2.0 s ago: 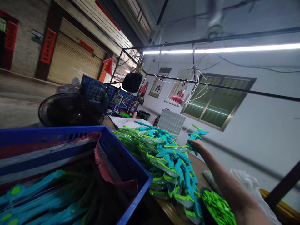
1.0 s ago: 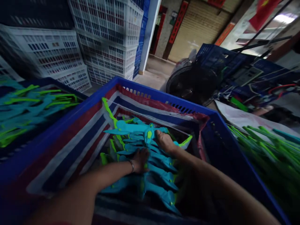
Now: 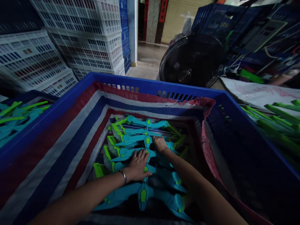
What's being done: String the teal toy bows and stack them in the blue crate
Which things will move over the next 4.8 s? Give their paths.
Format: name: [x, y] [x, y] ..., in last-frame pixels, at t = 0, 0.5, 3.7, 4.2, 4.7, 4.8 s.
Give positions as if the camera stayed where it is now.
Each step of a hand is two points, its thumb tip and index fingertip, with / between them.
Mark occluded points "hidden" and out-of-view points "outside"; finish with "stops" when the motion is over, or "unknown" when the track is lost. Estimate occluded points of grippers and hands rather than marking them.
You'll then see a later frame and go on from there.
left hand: [151, 172]/[149, 153] [145, 146]/[145, 137] stops

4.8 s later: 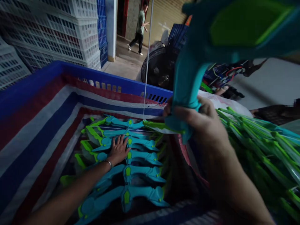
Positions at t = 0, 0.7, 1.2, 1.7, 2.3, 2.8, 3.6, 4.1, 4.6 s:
teal and green toy bow: [239, 25] [179, 101] [153, 125] [141, 133] [153, 125] [152, 124] [149, 124] [148, 125] [140, 133]
left hand: [129, 147]/[127, 138] [129, 147]/[127, 138] [129, 148]/[127, 138] [119, 144]/[124, 136] [121, 140]/[125, 135] [119, 130]/[122, 124] [121, 129]/[124, 124] [122, 130]/[124, 125] [123, 132]/[125, 125]
right hand: [175, 108]/[173, 104] [158, 115]/[161, 114] [151, 132]/[150, 130] [147, 135]/[148, 129] [154, 130]/[154, 124] [154, 129]/[155, 123] [152, 129]/[154, 124] [151, 130]/[153, 125] [147, 136]/[149, 134]

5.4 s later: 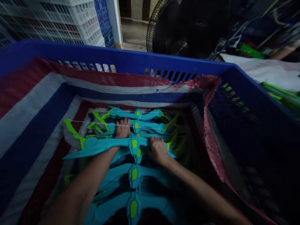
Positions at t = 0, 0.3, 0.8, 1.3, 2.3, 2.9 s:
teal and green toy bow: [135, 144] [133, 144] [132, 147] [140, 132] hidden [136, 138]
left hand: [129, 125]/[129, 121] [128, 124]/[128, 123] [127, 126]/[128, 125] [128, 127]/[131, 123] [138, 155]/[137, 153] [137, 154]/[137, 152]
right hand: [148, 148]/[150, 142] [146, 151]/[149, 142] [145, 155]/[149, 148] [153, 139]/[156, 133] unknown

